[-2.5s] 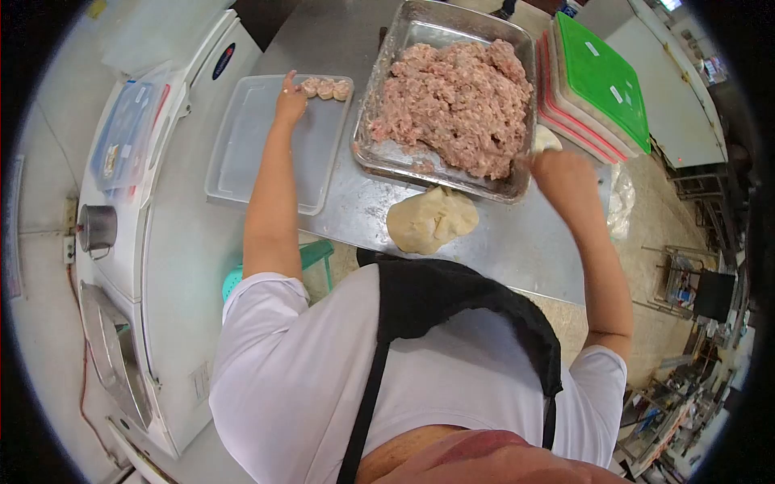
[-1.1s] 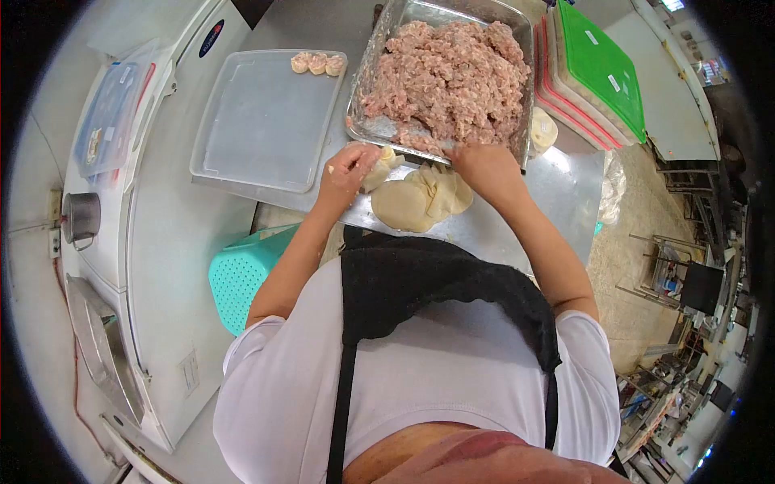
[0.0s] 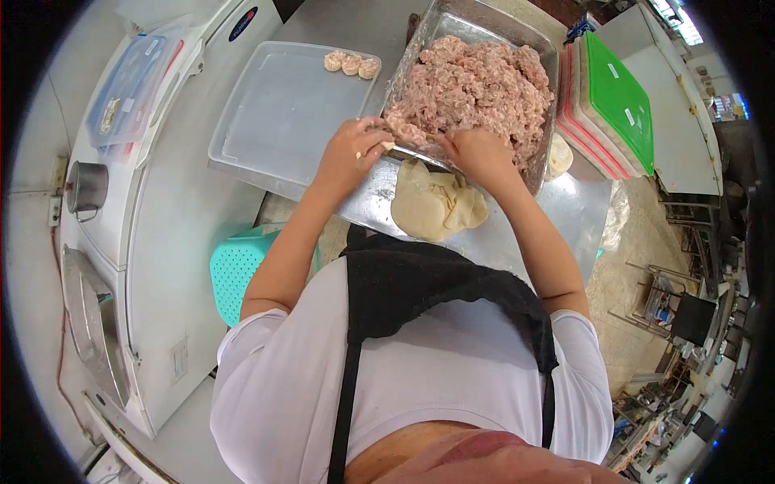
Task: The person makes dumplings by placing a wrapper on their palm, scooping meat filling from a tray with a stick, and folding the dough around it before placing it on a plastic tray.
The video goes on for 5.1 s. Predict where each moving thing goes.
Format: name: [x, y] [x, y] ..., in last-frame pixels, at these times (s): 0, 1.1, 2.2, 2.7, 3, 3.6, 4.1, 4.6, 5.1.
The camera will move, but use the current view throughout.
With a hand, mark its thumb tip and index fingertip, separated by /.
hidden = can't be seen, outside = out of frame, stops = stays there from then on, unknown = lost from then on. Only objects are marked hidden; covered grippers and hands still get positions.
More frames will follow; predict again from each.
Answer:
wooden filling stick: [429, 136] [470, 152] [526, 144] [523, 139] [534, 130] [535, 135] [530, 139] [532, 140] [551, 146]
dumpling wrapper / dumpling: [383, 144] [438, 146] [477, 92] [500, 111] [490, 100] [492, 115] [511, 123] [489, 131] [494, 131]
left hand: [379, 140]/[386, 132] [450, 142]/[457, 130] [453, 59]/[481, 63] [484, 65]/[501, 71] [471, 59]/[480, 70] [512, 140]/[504, 98] [525, 151]/[524, 125] [515, 157]/[509, 130] [520, 157]/[522, 113]
right hand: [442, 137]/[457, 141] [456, 127]/[460, 142] [536, 158]/[532, 153] [536, 146]/[534, 138] [553, 145]/[550, 141] [561, 150]/[552, 139] [563, 148]/[554, 159] [558, 152]/[552, 141] [573, 168]/[571, 162]

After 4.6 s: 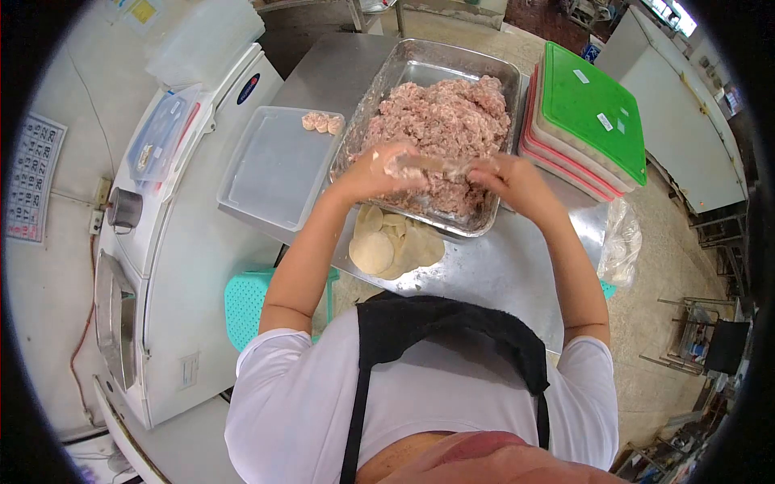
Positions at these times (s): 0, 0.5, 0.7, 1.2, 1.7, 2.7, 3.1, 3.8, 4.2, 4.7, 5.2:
wooden filling stick: [446, 167] [476, 170] [401, 186] [405, 168] [427, 204] [475, 206] [453, 161] [405, 197] [401, 154] [409, 166] [457, 166]
dumpling wrapper / dumpling: [400, 167] [387, 165] [379, 171] [306, 140] [293, 119] [302, 118] stops
dumpling wrapper / dumpling: hidden hidden hidden hidden hidden hidden [384, 220] [303, 173] [339, 144] [359, 145] [396, 144]
left hand: [422, 187]/[419, 162] [408, 184]/[411, 142] [393, 196]/[402, 163] [305, 157]/[311, 133] [293, 122]/[286, 92] [418, 257]/[423, 248] [377, 208]/[386, 204] [289, 154]/[303, 149] [311, 120]/[346, 118] [326, 111]/[373, 116] [409, 160]/[403, 116]
right hand: [475, 173]/[474, 164] [501, 188]/[506, 182] [435, 204]/[433, 191] [403, 174]/[413, 164] [425, 219]/[424, 216] [500, 212]/[504, 216] [480, 166]/[483, 167] [413, 199]/[434, 204] [402, 164]/[409, 167] [436, 181]/[440, 173] [473, 173]/[469, 168]

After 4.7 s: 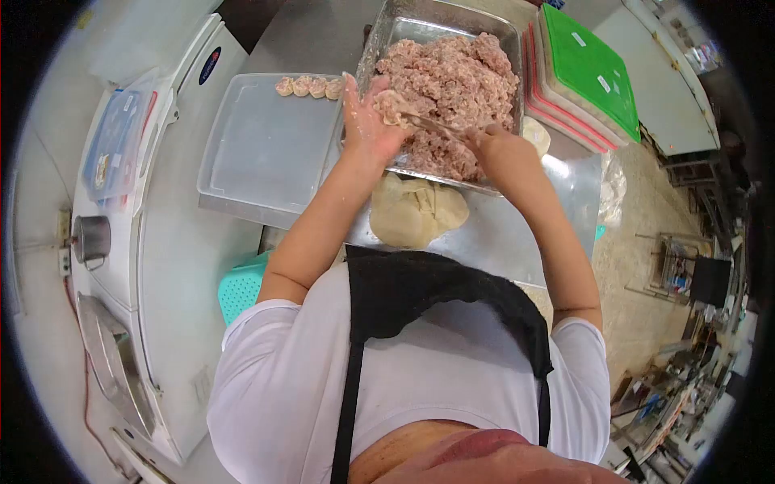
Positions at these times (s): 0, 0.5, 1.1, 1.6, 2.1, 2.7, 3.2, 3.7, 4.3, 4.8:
wooden filling stick: [443, 129] [508, 131] [477, 125] [477, 135] [376, 119] [447, 161] [446, 146] [438, 162] [440, 157] [387, 159]
dumpling wrapper / dumpling: [390, 109] [448, 108] [434, 116] [429, 125] [339, 108] [257, 91] [276, 81] stops
dumpling wrapper / dumpling: hidden hidden hidden hidden hidden hidden hidden hidden [395, 220] [310, 162]
left hand: [346, 72]/[397, 76] [467, 127]/[452, 78] [461, 134]/[437, 104] [447, 148]/[440, 115] [357, 128]/[359, 100] [260, 97]/[253, 77] [280, 88]/[270, 59] [245, 151]/[231, 130] [389, 198]/[386, 190] [302, 145]/[319, 140]
right hand: [476, 144]/[477, 136] [527, 139]/[516, 133] [500, 137]/[495, 124] [513, 150]/[508, 135] [413, 137]/[415, 123] [451, 184]/[452, 182] [457, 163]/[447, 176] [454, 173]/[459, 171] [468, 158]/[475, 159] [406, 166]/[414, 166]

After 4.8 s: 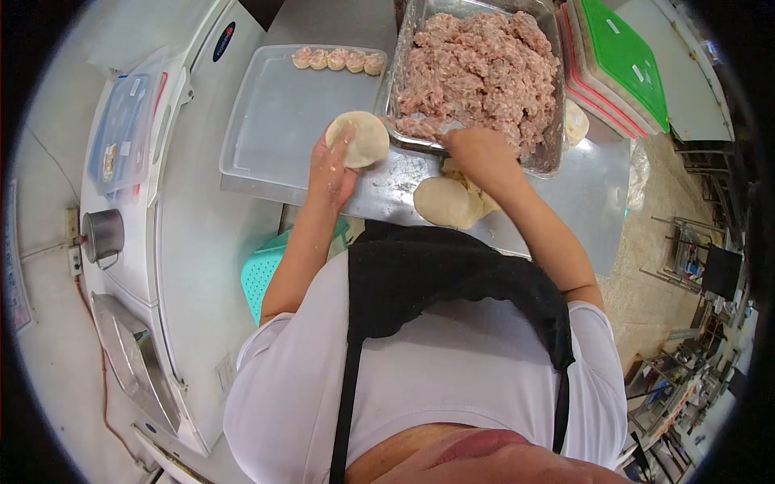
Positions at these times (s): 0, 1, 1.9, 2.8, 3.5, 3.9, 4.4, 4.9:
wooden filling stick: [436, 137] [521, 157] [513, 160] [492, 93] [561, 124] [522, 99] [532, 126] [466, 83]
dumpling wrapper / dumpling: [357, 138] [387, 75] [366, 70] [448, 80] [536, 106] [486, 86] [510, 114] [407, 67]
left hand: [349, 119]/[366, 114] [328, 46]/[381, 45] [327, 43]/[367, 44] [421, 39]/[451, 46] [557, 130]/[565, 104] [513, 105]/[490, 81] [534, 144]/[533, 111] [436, 91]/[423, 56]
right hand: [457, 145]/[464, 145] [551, 156]/[559, 162] [537, 169]/[539, 159] [536, 115]/[532, 99] [596, 142]/[583, 130] [548, 115]/[542, 104] [568, 147]/[556, 133] [512, 106]/[506, 91]

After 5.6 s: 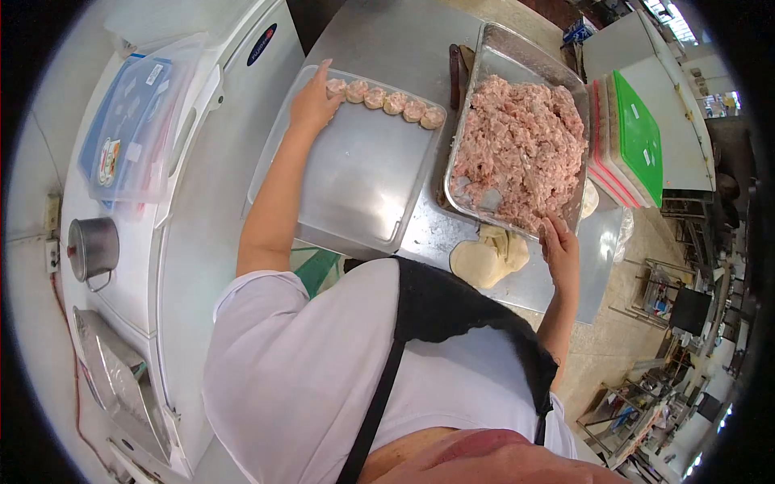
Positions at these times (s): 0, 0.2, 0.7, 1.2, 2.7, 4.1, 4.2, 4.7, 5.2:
wooden filling stick: [535, 208] [528, 194] [525, 191] [552, 236] [501, 209] [529, 163] [519, 154] [558, 189] [603, 216]
dumpling wrapper / dumpling: hidden hidden hidden hidden [505, 235] [507, 166] [544, 170] [560, 182] [649, 250]
left hand: [341, 96]/[331, 62] [347, 96]/[342, 61] [336, 94]/[338, 61] [464, 206]/[468, 198] [454, 204]/[463, 197] [470, 132]/[477, 120] [494, 118]/[513, 116] [497, 112]/[521, 122] [600, 201]/[618, 168]
right hand: [544, 220]/[539, 214] [547, 207]/[541, 198] [542, 210]/[543, 195] [577, 242]/[578, 247] [536, 214]/[537, 215] [540, 178]/[529, 173] [537, 178]/[528, 172] [575, 213]/[577, 200] [619, 231]/[607, 220]

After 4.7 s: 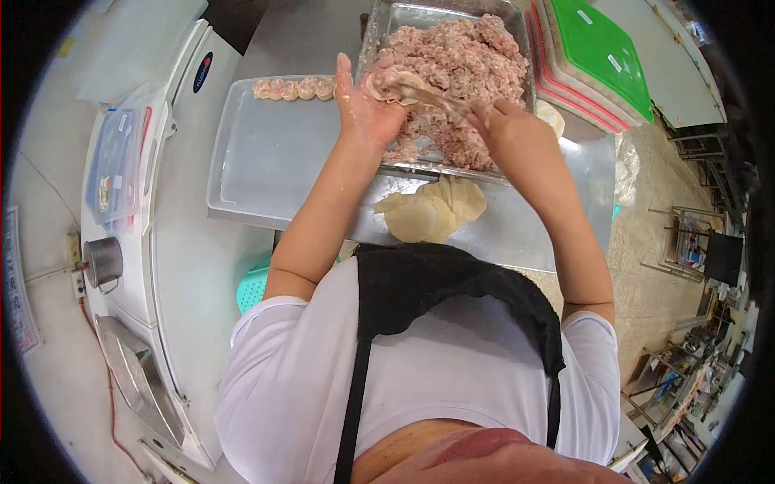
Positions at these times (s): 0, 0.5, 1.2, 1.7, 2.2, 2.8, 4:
wooden filling stick: [441, 102] [522, 117] [502, 112] [488, 119] [342, 118] [460, 169] [476, 154]
dumpling wrapper / dumpling: [392, 85] [462, 94] [429, 94] [425, 109] [306, 106] [255, 87] [256, 92]
left hand: [339, 53]/[389, 53] [496, 95]/[493, 42] [458, 106]/[441, 85] [447, 138]/[445, 101] [313, 133]/[309, 105] [248, 95]/[231, 68] [404, 210]/[417, 196]
right hand: [473, 122]/[480, 108] [555, 131]/[540, 124] [523, 121]/[522, 114] [520, 139]/[515, 120] [377, 137]/[380, 119] [465, 191]/[459, 185] [498, 178]/[503, 174]

